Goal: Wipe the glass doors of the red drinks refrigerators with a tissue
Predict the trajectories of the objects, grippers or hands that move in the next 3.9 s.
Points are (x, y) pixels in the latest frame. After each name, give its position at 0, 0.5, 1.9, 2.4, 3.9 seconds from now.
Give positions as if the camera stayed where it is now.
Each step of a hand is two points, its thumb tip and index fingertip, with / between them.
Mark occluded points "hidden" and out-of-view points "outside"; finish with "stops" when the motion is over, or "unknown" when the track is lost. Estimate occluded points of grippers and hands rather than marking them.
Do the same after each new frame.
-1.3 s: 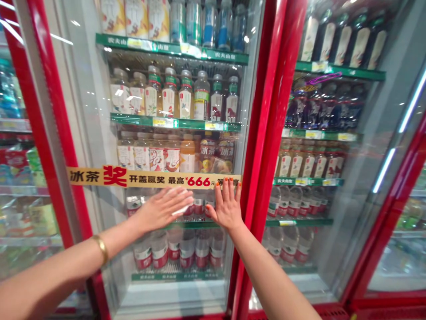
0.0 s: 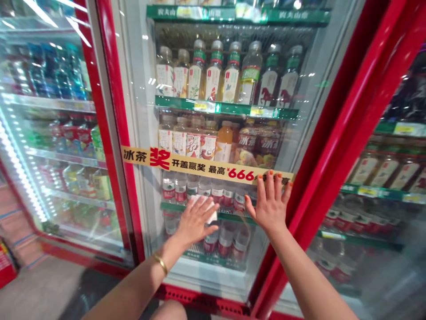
white tissue: (205, 209) (214, 210) (196, 207) (196, 206) (233, 222)
left hand: (213, 218)/(215, 198) (220, 216)/(225, 199) (201, 212)/(194, 194) (197, 209)/(199, 195) (235, 230)/(244, 218)

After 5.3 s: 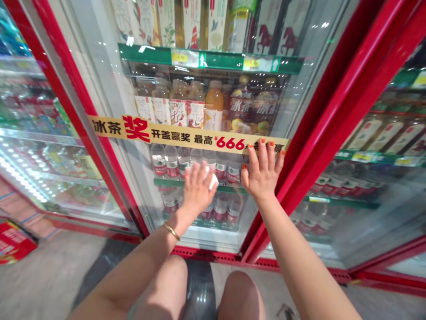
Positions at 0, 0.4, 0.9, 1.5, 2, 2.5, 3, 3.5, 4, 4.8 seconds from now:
white tissue: (208, 179) (168, 169) (147, 179) (154, 157) (189, 196) (184, 160) (171, 147) (157, 135) (165, 150) (180, 173)
left hand: (209, 187)/(209, 172) (185, 178)/(172, 160) (167, 181)/(151, 166) (168, 165)/(147, 148) (197, 199)/(190, 186) (194, 166)/(192, 148) (182, 154)/(169, 130) (174, 144)/(155, 120) (182, 156)/(157, 137) (193, 176)/(180, 158)

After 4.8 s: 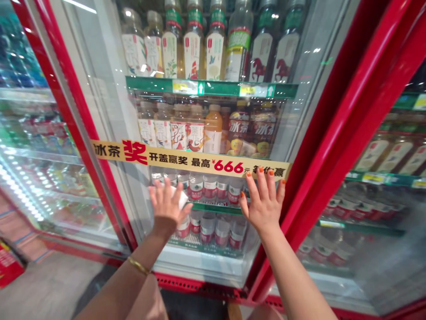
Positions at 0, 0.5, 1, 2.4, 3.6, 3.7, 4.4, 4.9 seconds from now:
white tissue: (177, 196) (175, 196) (199, 208) (196, 192) (147, 187) (142, 187) (196, 198) (221, 188)
left hand: (190, 199)/(177, 181) (185, 198)/(175, 180) (208, 211)/(203, 193) (217, 207)/(228, 193) (147, 183)/(124, 168) (163, 178)/(140, 160) (215, 203)/(214, 185) (224, 212)/(212, 167)
right hand: (241, 192)/(248, 175) (241, 193)/(248, 175) (241, 193)/(248, 175) (236, 196)/(244, 180) (238, 198)/(246, 183) (239, 198)/(247, 183) (237, 198)/(246, 183) (230, 205)/(235, 190)

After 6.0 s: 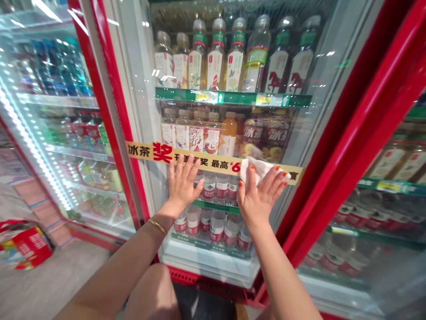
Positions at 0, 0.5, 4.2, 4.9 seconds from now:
white tissue: (260, 172) (245, 187) (97, 200) (49, 169)
right hand: (241, 186)/(251, 171) (239, 203)/(236, 189) (80, 217)/(80, 187) (33, 203)/(33, 157)

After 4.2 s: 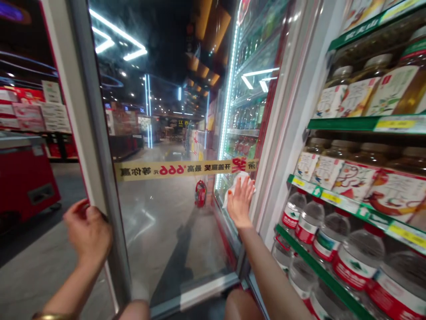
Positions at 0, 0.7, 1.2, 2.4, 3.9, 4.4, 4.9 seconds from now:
white tissue: (237, 187) (233, 161) (220, 180) (235, 160) (181, 161) (157, 162) (173, 164)
left hand: (102, 208)/(86, 190) (213, 180)/(217, 158) (195, 179)/(202, 160) (177, 189)/(176, 170) (166, 191)/(154, 173) (162, 194)/(146, 175) (158, 191)/(143, 173)
right hand: (228, 191)/(234, 175) (222, 173)/(233, 154) (210, 188)/(212, 170) (216, 169)/(227, 151) (174, 176)/(166, 157) (157, 176)/(142, 160) (163, 180)/(149, 164)

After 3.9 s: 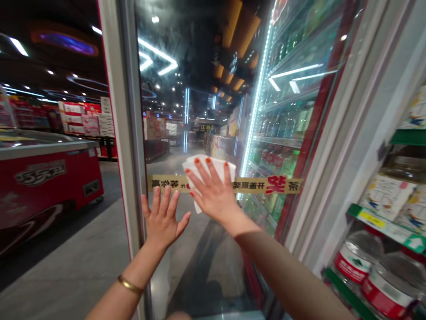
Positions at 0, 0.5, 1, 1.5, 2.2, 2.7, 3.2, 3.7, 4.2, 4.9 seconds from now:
white tissue: (208, 178) (182, 178) (199, 180) (213, 194) (281, 176) (288, 176) (273, 191) (243, 219) (250, 236) (255, 185)
red-framed glass refrigerator door with yellow banner: (223, 133) (223, 131) (225, 129) (225, 134) (226, 136) (229, 134) (232, 135) (233, 138) (231, 139) (225, 134)
left hand: (190, 210)/(179, 193) (186, 215)/(171, 195) (182, 210)/(168, 192) (185, 207)/(178, 189) (205, 189)/(207, 170) (214, 188)/(217, 167) (222, 191)/(227, 171) (228, 203)/(242, 187) (221, 207)/(235, 193) (199, 220)/(203, 206)
right hand: (199, 194)/(193, 174) (182, 193)/(168, 177) (188, 198)/(175, 180) (206, 202)/(197, 185) (256, 180)/(271, 161) (266, 180)/(280, 160) (251, 193)/(258, 175) (237, 222)/(242, 205) (237, 231)/(244, 216) (235, 197)/(239, 178)

